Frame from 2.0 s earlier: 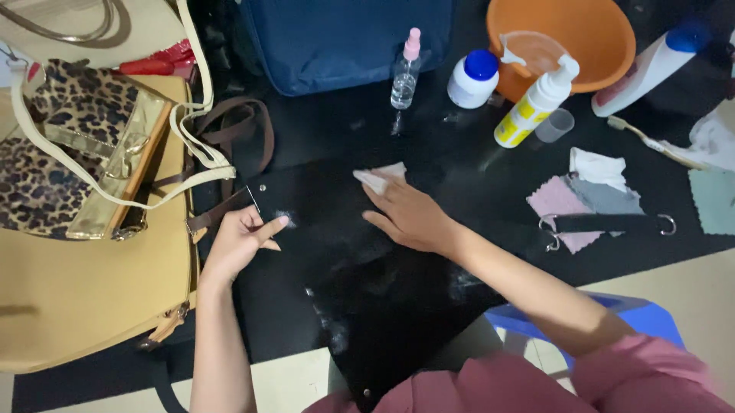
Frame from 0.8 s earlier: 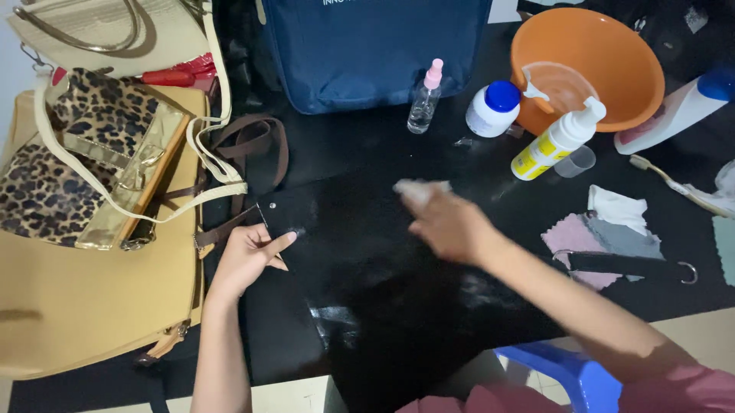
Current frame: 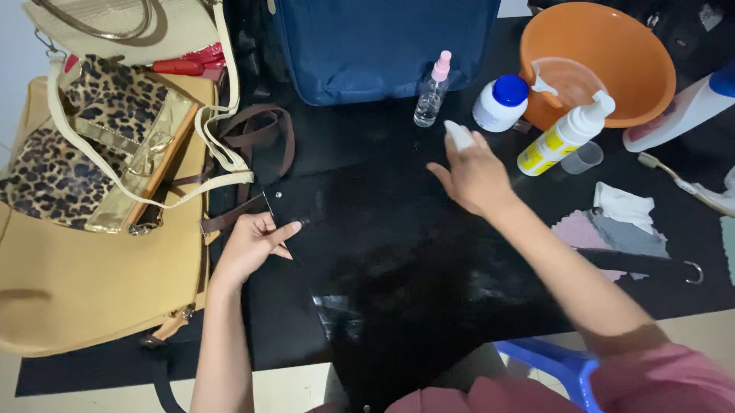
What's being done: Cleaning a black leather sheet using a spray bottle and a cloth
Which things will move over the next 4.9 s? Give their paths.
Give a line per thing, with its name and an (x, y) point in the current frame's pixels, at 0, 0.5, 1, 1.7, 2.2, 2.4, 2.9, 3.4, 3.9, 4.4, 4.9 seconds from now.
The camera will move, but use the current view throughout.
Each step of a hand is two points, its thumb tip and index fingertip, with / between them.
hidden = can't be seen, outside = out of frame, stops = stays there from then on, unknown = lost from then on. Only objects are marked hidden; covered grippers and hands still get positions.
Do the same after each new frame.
white wiping cloth: (459, 135) (394, 209) (369, 228) (439, 201) (422, 239) (484, 123) (431, 212) (465, 191) (460, 193) (476, 177) (402, 241)
right hand: (425, 167)/(444, 134) (388, 257)/(375, 219) (372, 276)/(348, 246) (454, 232)/(424, 217) (442, 245)/(411, 237) (454, 167)/(466, 127) (431, 247)/(414, 216) (487, 204)/(472, 197) (453, 232)/(437, 203) (549, 152)/(477, 166) (411, 301)/(386, 258)

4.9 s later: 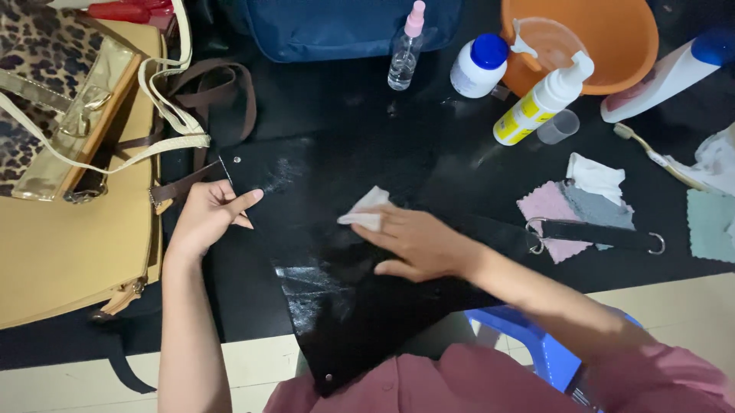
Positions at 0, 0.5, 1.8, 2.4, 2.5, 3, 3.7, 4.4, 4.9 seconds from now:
white wiping cloth: (366, 210) (295, 236) (314, 215) (267, 244) (287, 249) (274, 221) (287, 200) (286, 188) (307, 207)
left hand: (257, 195)/(239, 210) (258, 194)/(236, 210) (240, 179)/(248, 202) (234, 176)/(240, 204) (236, 176)/(240, 204) (240, 181)/(239, 208) stops
right hand: (373, 271)/(350, 227) (310, 265)/(310, 250) (319, 265)/(300, 228) (270, 318)/(246, 263) (299, 324)/(270, 271) (266, 294)/(253, 238) (273, 269)/(259, 211) (266, 256)/(262, 196) (289, 269)/(291, 217)

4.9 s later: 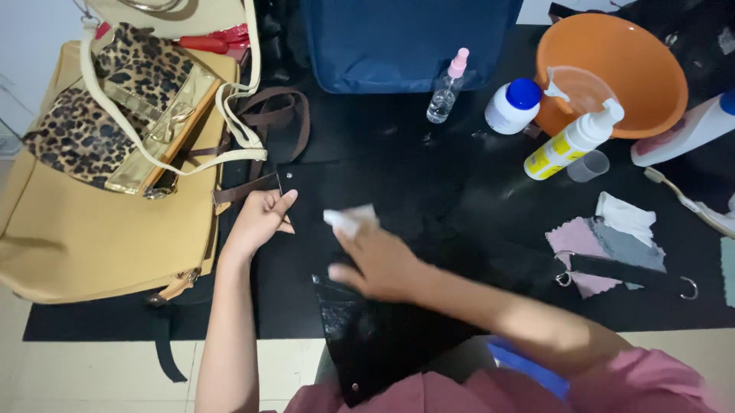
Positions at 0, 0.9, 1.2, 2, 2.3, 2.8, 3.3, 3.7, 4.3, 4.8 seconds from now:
white wiping cloth: (350, 219) (312, 202) (317, 264) (350, 267) (352, 190) (427, 201) (370, 219) (348, 324) (308, 352) (415, 192)
black leather sheet: (396, 259) (392, 259) (395, 260) (397, 258) (395, 258) (398, 259) (397, 257) (398, 256) (397, 241) (393, 242)
left hand: (292, 194)/(288, 217) (294, 191)/(286, 215) (292, 190)/(285, 214) (296, 189)/(289, 214) (298, 198)/(285, 216) (304, 197)/(286, 217) (304, 197)/(289, 217) (305, 195)/(283, 217) (296, 171)/(294, 194) (294, 172)/(291, 194)
right hand: (331, 274)/(334, 228) (304, 246)/(286, 214) (331, 322)/(296, 290) (366, 311)/(339, 283) (344, 230)/(341, 195) (405, 245)/(410, 199) (350, 270)/(350, 230) (370, 393)/(344, 355) outside/(304, 373) (389, 222)/(410, 201)

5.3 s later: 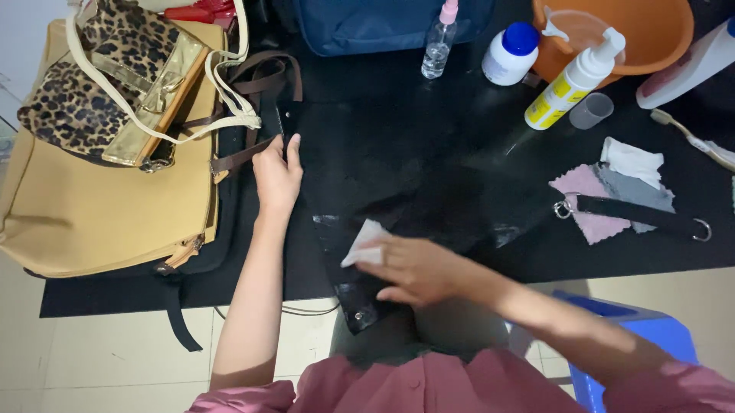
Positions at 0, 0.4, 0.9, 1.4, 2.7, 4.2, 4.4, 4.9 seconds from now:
white wiping cloth: (366, 244) (459, 111) (346, 243) (449, 81) (402, 121) (289, 136) (298, 178) (445, 183)
left hand: (293, 136)/(291, 151) (293, 135)/(293, 154) (291, 133)/(292, 157) (274, 123)/(300, 127) (282, 137)/(291, 133) (279, 144)/(293, 147) (276, 137)/(289, 138) (280, 133)/(289, 132)
right hand: (376, 297)/(355, 265) (441, 139)/(459, 125) (357, 309)/(335, 276) (421, 105)/(426, 95) (388, 191)/(366, 164) (289, 208)/(276, 168) (319, 257)/(293, 222) (463, 159)/(442, 185)

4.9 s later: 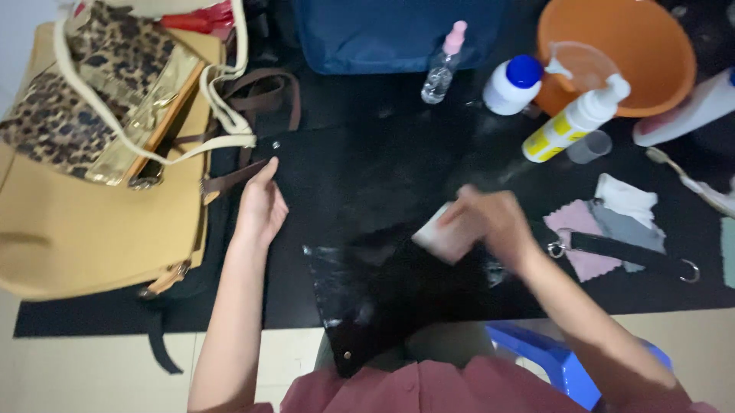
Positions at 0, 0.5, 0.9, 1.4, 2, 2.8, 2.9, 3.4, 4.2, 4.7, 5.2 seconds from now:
white wiping cloth: (446, 234) (498, 203) stops
clear spray bottle with pink nozzle: (443, 67) (443, 67) (478, 44) (417, 141) (330, 138) (335, 144) (336, 141) (354, 139) (443, 132) (488, 139) (516, 132)
right hand: (463, 197)/(440, 220) (466, 81)/(491, 41) (508, 13)/(499, 0) (414, 113)/(392, 81) (321, 144)/(291, 111) (319, 151)/(297, 123) (321, 150)/(297, 118) (340, 141)/(311, 107) (425, 138)/(418, 109) (468, 144)/(466, 112) (496, 135)/(503, 101)

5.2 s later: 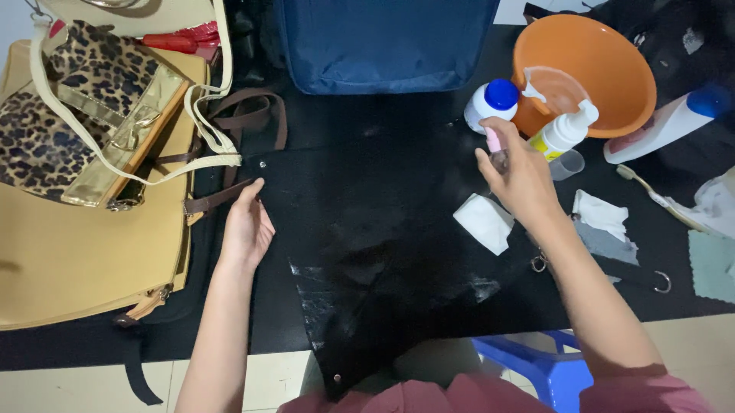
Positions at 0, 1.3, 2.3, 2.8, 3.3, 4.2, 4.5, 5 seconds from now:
clear spray bottle with pink nozzle: (497, 153) (448, 240) (389, 311) (371, 232) (414, 208) (505, 142) (454, 73) (417, 85)
left hand: (261, 175)/(274, 171) (265, 177)/(276, 172) (261, 178)/(277, 174) (261, 176)/(276, 172) (262, 178)/(279, 173) (267, 191)/(271, 188) (256, 178)/(276, 166) (265, 177)/(276, 170)
right hand: (479, 156)/(484, 124) (426, 244)/(429, 218) (370, 308)/(346, 288) (353, 236)/(336, 210) (397, 205)/(388, 181) (477, 131)/(508, 80) (444, 54)/(466, 20) (440, 118)/(476, 64)

